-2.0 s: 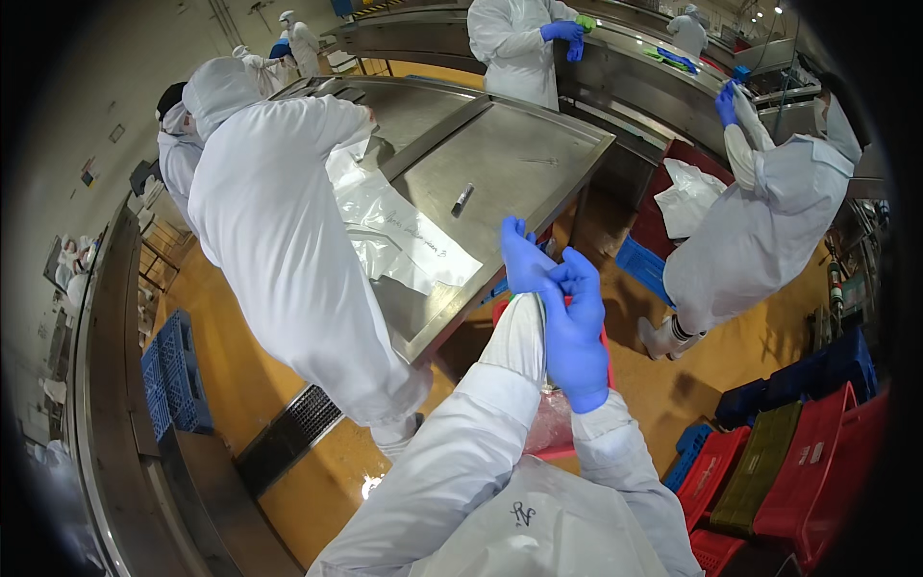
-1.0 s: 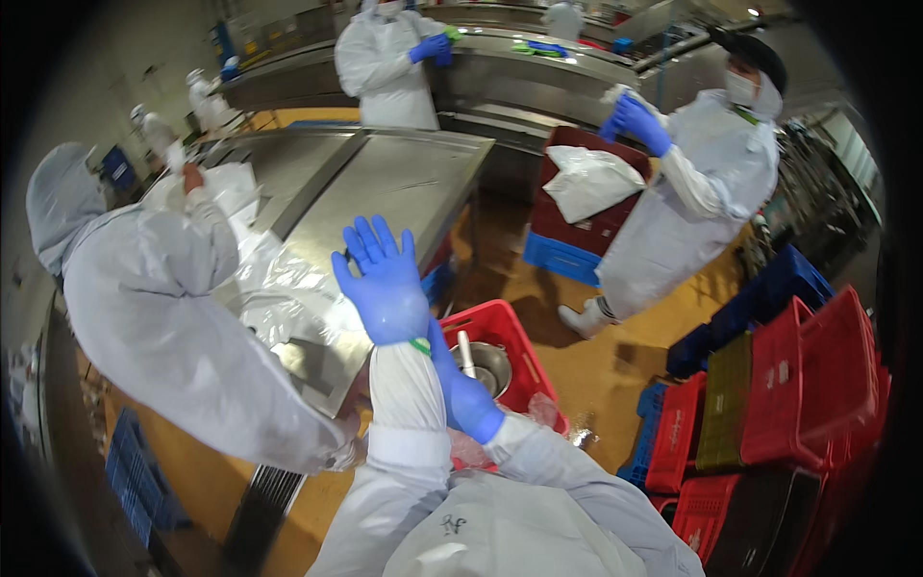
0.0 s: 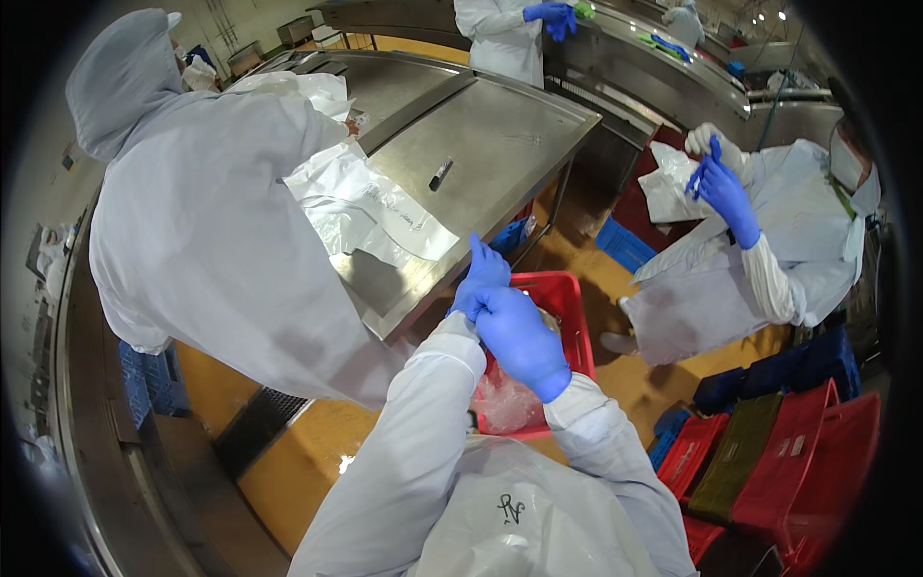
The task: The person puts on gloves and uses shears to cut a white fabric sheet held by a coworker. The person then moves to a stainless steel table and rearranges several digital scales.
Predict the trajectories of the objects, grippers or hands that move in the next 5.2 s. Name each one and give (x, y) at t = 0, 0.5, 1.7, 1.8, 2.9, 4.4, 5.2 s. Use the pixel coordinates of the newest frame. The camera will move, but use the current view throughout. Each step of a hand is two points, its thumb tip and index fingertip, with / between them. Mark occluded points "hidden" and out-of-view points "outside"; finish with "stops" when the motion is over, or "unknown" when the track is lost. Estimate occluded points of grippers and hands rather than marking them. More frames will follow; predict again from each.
marker pen with black cap: (440, 175) (440, 175) (440, 175) (440, 175) (441, 169) (664, 325) (582, 362)
left hand: (498, 271)/(489, 263) (472, 192)/(484, 180) (445, 202)/(469, 163) (450, 203)/(483, 161) (445, 182)/(442, 177) (626, 325)/(628, 343) (534, 373)/(543, 390)
right hand: (481, 315)/(469, 309) (497, 360)/(484, 340) (520, 387)/(512, 375) (518, 399)/(515, 389) (567, 491)/(564, 496) (647, 391)/(634, 370) (554, 360)/(539, 362)

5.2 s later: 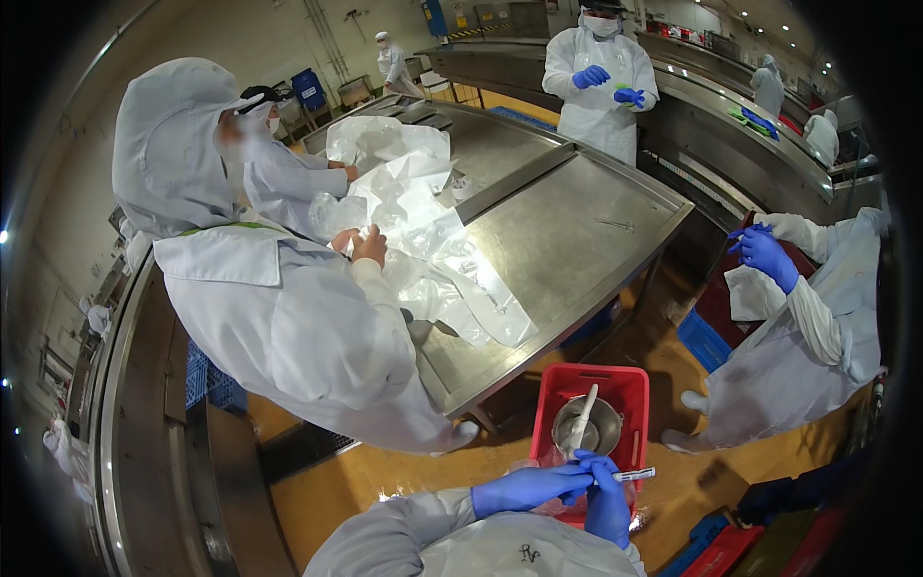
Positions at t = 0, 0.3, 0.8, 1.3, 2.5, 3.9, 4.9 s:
marker pen with black cap: (623, 476) (629, 483) (631, 405) (802, 311) (783, 359) (631, 229) (631, 229)
left hand: (580, 474)/(584, 490) (586, 476)/(582, 496) (576, 439)/(591, 425) (558, 437)/(576, 423) (533, 419)/(554, 420) (559, 386)/(634, 358) (484, 404)/(488, 373)
right hand: (600, 467)/(586, 465) (603, 480)/(590, 470) (679, 422)/(672, 412) (834, 330)/(833, 320) (783, 367)/(784, 353) (607, 421)/(602, 379) (644, 507)/(650, 495)

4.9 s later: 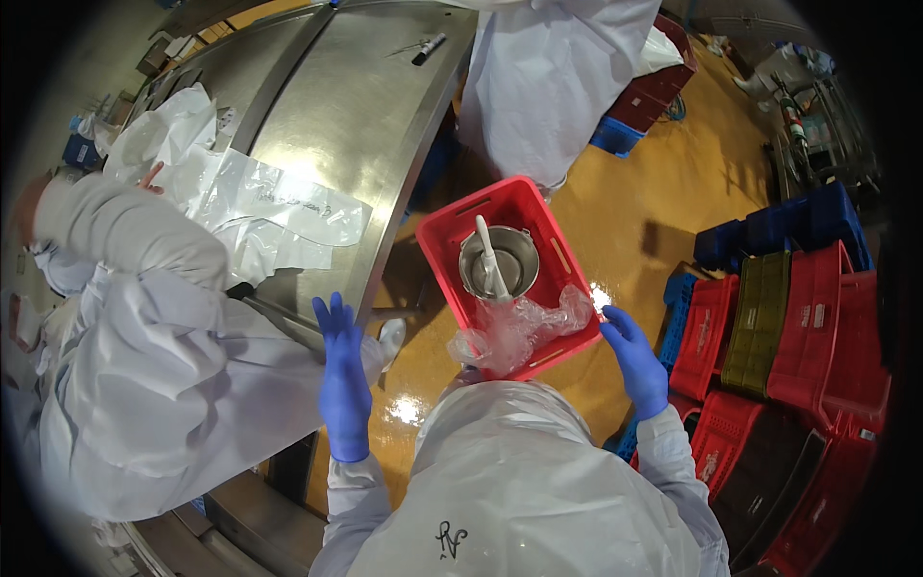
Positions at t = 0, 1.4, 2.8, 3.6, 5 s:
left hand: (355, 336)/(339, 297) (404, 470)/(392, 462) (416, 522)/(420, 512) (407, 536)/(406, 528) outside
right hand: (604, 328)/(603, 309) (486, 339)/(488, 335) (402, 393)/(423, 393) (350, 448)/(358, 446) (202, 553)/(205, 545)

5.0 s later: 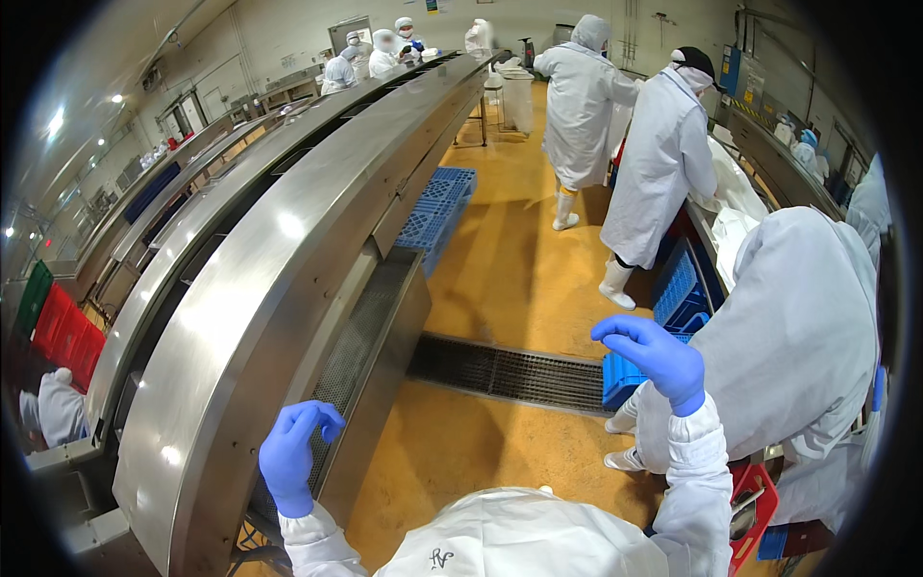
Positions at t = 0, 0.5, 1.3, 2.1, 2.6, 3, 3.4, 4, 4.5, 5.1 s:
left hand: (319, 413)/(329, 414) (370, 400)/(381, 389) (522, 436)/(526, 437) (559, 516)/(556, 514) (500, 529)/(498, 528) (463, 476)/(464, 479) (454, 429)/(456, 434) (437, 332)/(439, 339) (444, 281)/(444, 289) (496, 207)/(498, 215)
right hand: (608, 340)/(598, 340) (593, 381)/(584, 375) (655, 253)/(682, 169) outside (653, 542)/(641, 547) (617, 517)/(608, 527) (611, 469)/(608, 473) (567, 265)/(566, 270) (558, 198)/(566, 203) (585, 141)/(598, 144)

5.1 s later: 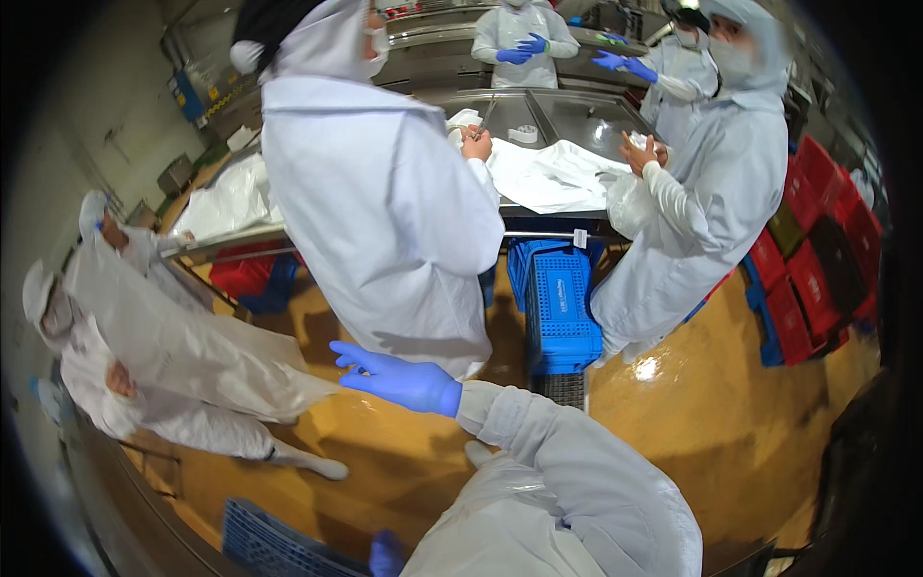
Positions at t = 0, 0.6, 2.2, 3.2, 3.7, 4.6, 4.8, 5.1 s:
metal scissors: (475, 136) (475, 136) (466, 84) (492, 98) (441, 250) (201, 408) (215, 397) (266, 313)
left hand: (378, 526)/(382, 521) (394, 528)/(399, 523) (430, 446)/(421, 428) (455, 457)/(450, 443) (443, 333)/(458, 325) (281, 400)/(319, 376) (285, 387)/(306, 365) (172, 344)/(223, 314)
right hand: (351, 381)/(342, 348) (328, 353)/(311, 330) (476, 127)/(461, 109) (486, 117)/(474, 111) (476, 344)/(450, 357) (335, 452)/(302, 422) (316, 450)/(297, 431) (322, 379)/(306, 340)

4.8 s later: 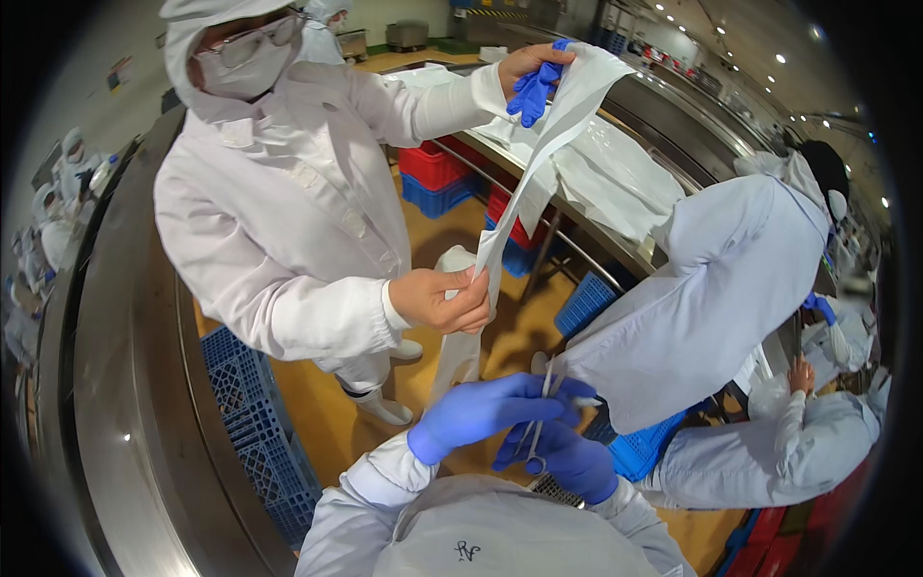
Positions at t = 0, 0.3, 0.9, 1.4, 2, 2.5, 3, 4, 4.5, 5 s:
metal scissors: (539, 413) (621, 368) (584, 413) (559, 399) (547, 374) (740, 296) (651, 107) (596, 434) (582, 446) (539, 511)
white apron sheet: (498, 238) (498, 238) (542, 209) (572, 241) (574, 260) (579, 258) (575, 258) (475, 404) (469, 403) (454, 406)
left hand: (546, 404)/(553, 382) (470, 277)/(542, 293) (504, 281)/(523, 273) (526, 340)/(563, 338) (525, 351)/(550, 357) (525, 352)/(559, 355) (527, 404)/(538, 370) (432, 469)/(434, 447) (521, 497)/(523, 495) (519, 503)/(526, 507)
right hand: (526, 467)/(509, 433) (580, 421)/(585, 375) (536, 450)/(560, 419) (544, 443)/(556, 417) (539, 428)/(547, 406) (690, 340)/(711, 303) (652, 167)/(642, 157) (581, 460)/(573, 449) (563, 475)/(552, 465) (571, 539)/(545, 534)

